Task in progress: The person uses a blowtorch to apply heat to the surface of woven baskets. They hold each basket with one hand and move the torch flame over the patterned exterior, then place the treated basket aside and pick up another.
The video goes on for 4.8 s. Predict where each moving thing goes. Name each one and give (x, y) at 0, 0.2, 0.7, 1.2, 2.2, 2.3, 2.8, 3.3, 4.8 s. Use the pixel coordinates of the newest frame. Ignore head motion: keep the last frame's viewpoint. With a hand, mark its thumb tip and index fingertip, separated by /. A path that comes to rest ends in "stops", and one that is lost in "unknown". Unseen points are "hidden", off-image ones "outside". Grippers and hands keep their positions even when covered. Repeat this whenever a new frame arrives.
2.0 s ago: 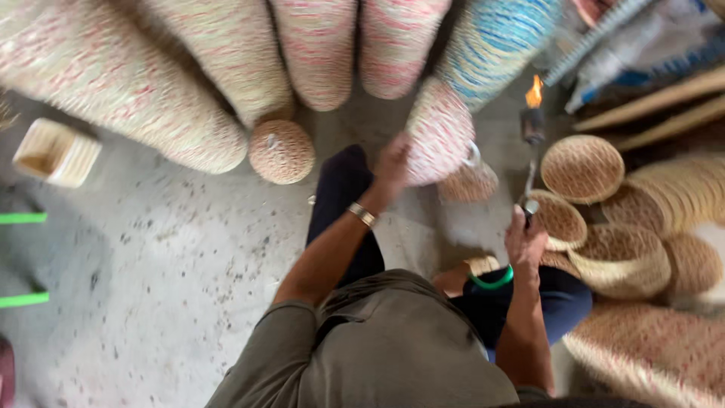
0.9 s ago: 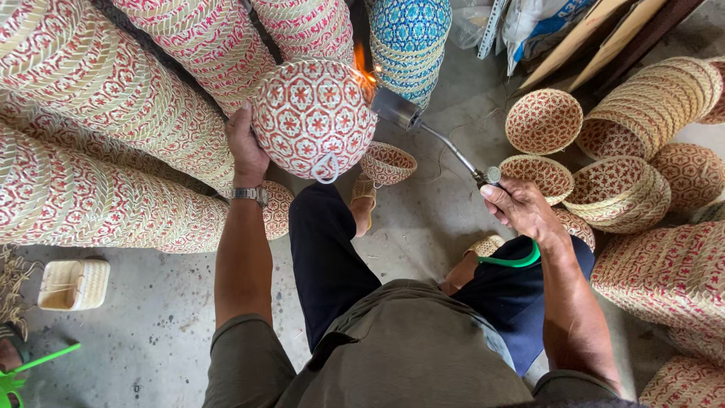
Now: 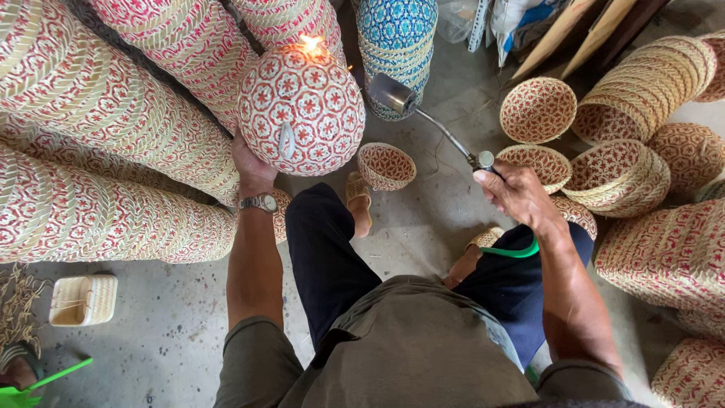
gas blowtorch with green hose: (447, 135) (444, 143) (438, 148) (463, 135) (445, 149) (452, 137) (460, 117) (446, 118) (439, 138)
red-patterned woven bowl basket: (301, 111) (299, 106) (302, 100) (251, 79) (297, 79) (296, 83) (310, 102) (315, 110) (314, 97)
left hand: (239, 120)/(259, 100) (244, 121)/(262, 100) (265, 125)/(284, 103) (208, 132)/(213, 105) (227, 112)/(246, 86) (224, 111)/(244, 85) (237, 103)/(253, 123) (252, 112)/(266, 130) (275, 130)/(286, 114)
right hand: (479, 178)/(491, 197) (476, 183)/(485, 197) (472, 186)/(485, 201) (491, 187)/(498, 204) (477, 187)/(489, 206) (487, 180)/(498, 201) (492, 160)/(506, 181) (484, 158)/(499, 181) (468, 177)/(487, 182)

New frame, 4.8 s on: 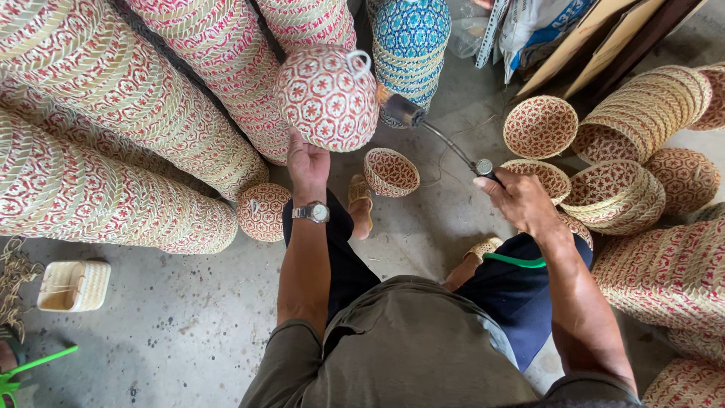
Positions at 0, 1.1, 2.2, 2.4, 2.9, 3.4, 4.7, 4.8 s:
gas blowtorch with green hose: (449, 144) (458, 126) (430, 102) (487, 89) (476, 103) (450, 124) (440, 158) (442, 152)
red-patterned woven bowl basket: (327, 99) (317, 77) (382, 103) (400, 118) (429, 180) (402, 147) (336, 118) (343, 120)
left hand: (287, 128)/(299, 113) (340, 139)/(343, 125) (387, 172)/(395, 156) (411, 189)/(417, 173) (384, 154)/(367, 129) (361, 171)/(364, 163) (329, 168)/(314, 157) (333, 169)/(318, 159)
right hand: (475, 183)/(493, 190) (488, 170)/(505, 182) (451, 152)/(465, 148) (458, 146)/(484, 152) (473, 159)/(494, 163) (471, 168)/(481, 180) (462, 192)/(476, 197) (464, 188)/(478, 194)

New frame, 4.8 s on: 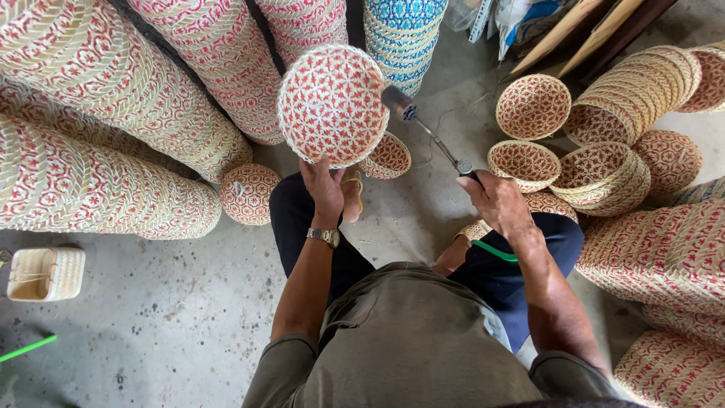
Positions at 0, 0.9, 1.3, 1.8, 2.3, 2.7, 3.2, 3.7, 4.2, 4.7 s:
gas blowtorch with green hose: (438, 144) (428, 158) (464, 159) (441, 132) (426, 136) (478, 127) (474, 119) (491, 123) (484, 110) (466, 103)
red-patterned woven bowl basket: (334, 107) (370, 108) (339, 96) (370, 124) (384, 126) (419, 179) (413, 165) (206, 164) (230, 195) (227, 194)
left hand: (324, 158)/(308, 147) (346, 154)/(336, 144) (303, 130)/(308, 128) (324, 124)/(322, 123) (340, 142)/(347, 147) (368, 182)/(375, 182) (402, 213)/(403, 199) (177, 204)/(182, 194) (203, 223)/(209, 236) (232, 184)/(211, 179)
right hand: (460, 181)/(474, 188) (446, 191)/(457, 192) (489, 197)/(495, 216) (469, 167)/(475, 184) (450, 175)/(460, 187) (465, 173)/(483, 183) (474, 163)/(477, 176) (481, 167)/(480, 182) (479, 162)/(481, 174) (463, 154)/(467, 171)

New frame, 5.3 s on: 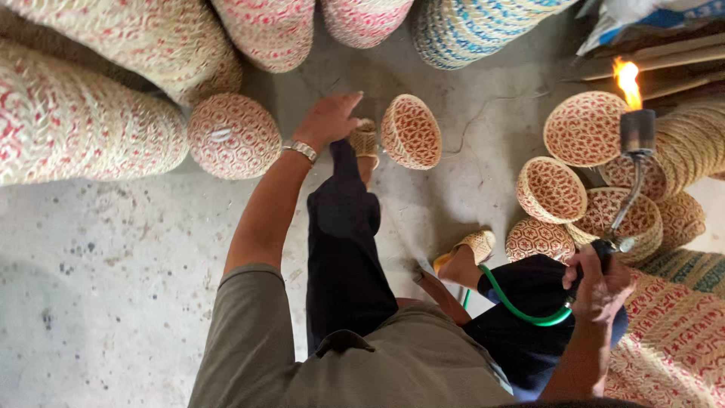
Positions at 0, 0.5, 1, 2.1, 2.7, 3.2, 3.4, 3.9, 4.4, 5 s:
gas blowtorch with green hose: (631, 198) (636, 197) (614, 186) (547, 252) (584, 256) (575, 247) (535, 253) (574, 239) (635, 214) (597, 221)
red-patterned woven bowl basket: (410, 131) (408, 143) (417, 157) (410, 62) (444, 87) (465, 104) (470, 98) (469, 117) (492, 194) (453, 223)
left hand: (358, 122)/(357, 92) (411, 153)/(384, 134) (416, 180)/(401, 171) (392, 146)/(384, 117) (401, 152)/(392, 122) (421, 158)/(418, 132) (424, 159)/(419, 124) (432, 187)/(425, 153) (451, 232)/(427, 192) (425, 202)/(425, 191)
right hand: (587, 247)/(577, 258) (595, 246)/(587, 255) (575, 241)/(570, 251) (541, 315)/(541, 321) (567, 311)/(559, 324) (555, 300)/(556, 301) (534, 304)/(536, 307) (547, 294)/(547, 295) (562, 256)/(570, 264) (567, 274)/(567, 279)

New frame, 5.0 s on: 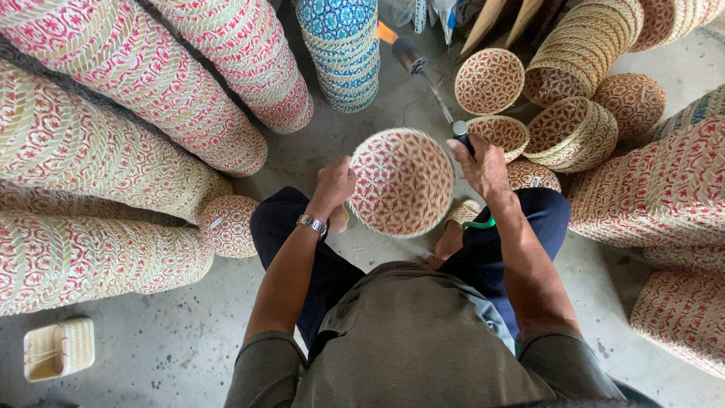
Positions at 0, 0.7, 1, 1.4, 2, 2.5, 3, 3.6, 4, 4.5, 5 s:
gas blowtorch with green hose: (439, 100) (408, 126) (398, 134) (399, 129) (390, 148) (389, 172) (410, 149) (423, 140) (433, 150) (434, 136) (434, 141)
red-patterned woven bowl basket: (400, 182) (349, 131) (349, 124) (347, 114) (339, 110) (302, 98) (298, 101) (316, 112) (310, 105) (303, 116) (300, 115)
left hand: (352, 170)/(349, 164) (320, 165)/(313, 150) (328, 159)/(315, 151) (332, 158)/(316, 151) (329, 157)/(312, 150) (302, 150)/(284, 143) (297, 151)/(278, 147) (280, 144)/(275, 132) (261, 126)/(256, 115) (258, 85)/(250, 71) (304, 88)/(298, 63)
right hand: (450, 146)/(462, 152) (429, 165)/(443, 165) (424, 173)/(439, 175) (416, 170)/(431, 173) (409, 182)/(425, 186) (426, 199)/(436, 200) (437, 183)/(450, 191) (452, 170)/(462, 187) (462, 175)/(469, 197) (475, 172)/(478, 194) (470, 176)/(476, 198)

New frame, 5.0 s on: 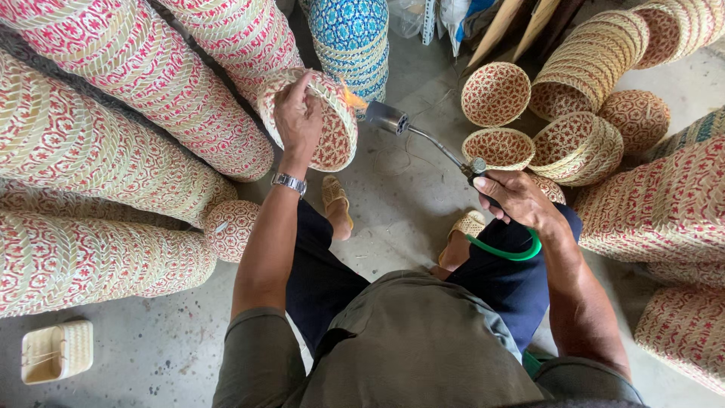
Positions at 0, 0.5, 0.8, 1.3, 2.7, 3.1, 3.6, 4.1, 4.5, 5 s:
gas blowtorch with green hose: (441, 146) (431, 141) (428, 139) (432, 136) (438, 116) (427, 153) (414, 146) (435, 130) (416, 146) (432, 137)
red-patterned woven bowl basket: (310, 120) (341, 127) (334, 132) (318, 130) (305, 120) (289, 109) (292, 99) (293, 104) (297, 111) (314, 118)
left hand: (314, 95)/(309, 70) (323, 120)/(318, 103) (295, 123)/(303, 119) (262, 133)/(265, 131) (238, 133)/(256, 117) (237, 147)/(252, 123) (245, 138)/(258, 116) (243, 131)/(254, 120) (261, 131)/(270, 124) (266, 139)/(275, 129)
right hand: (477, 181)/(483, 202) (464, 172)/(474, 193) (463, 168)/(472, 188) (473, 166)/(482, 188) (475, 146)/(483, 170) (465, 176)/(475, 197) (451, 180)/(464, 200) (467, 163)/(474, 181) (450, 171)/(466, 190) (466, 158)/(478, 181)

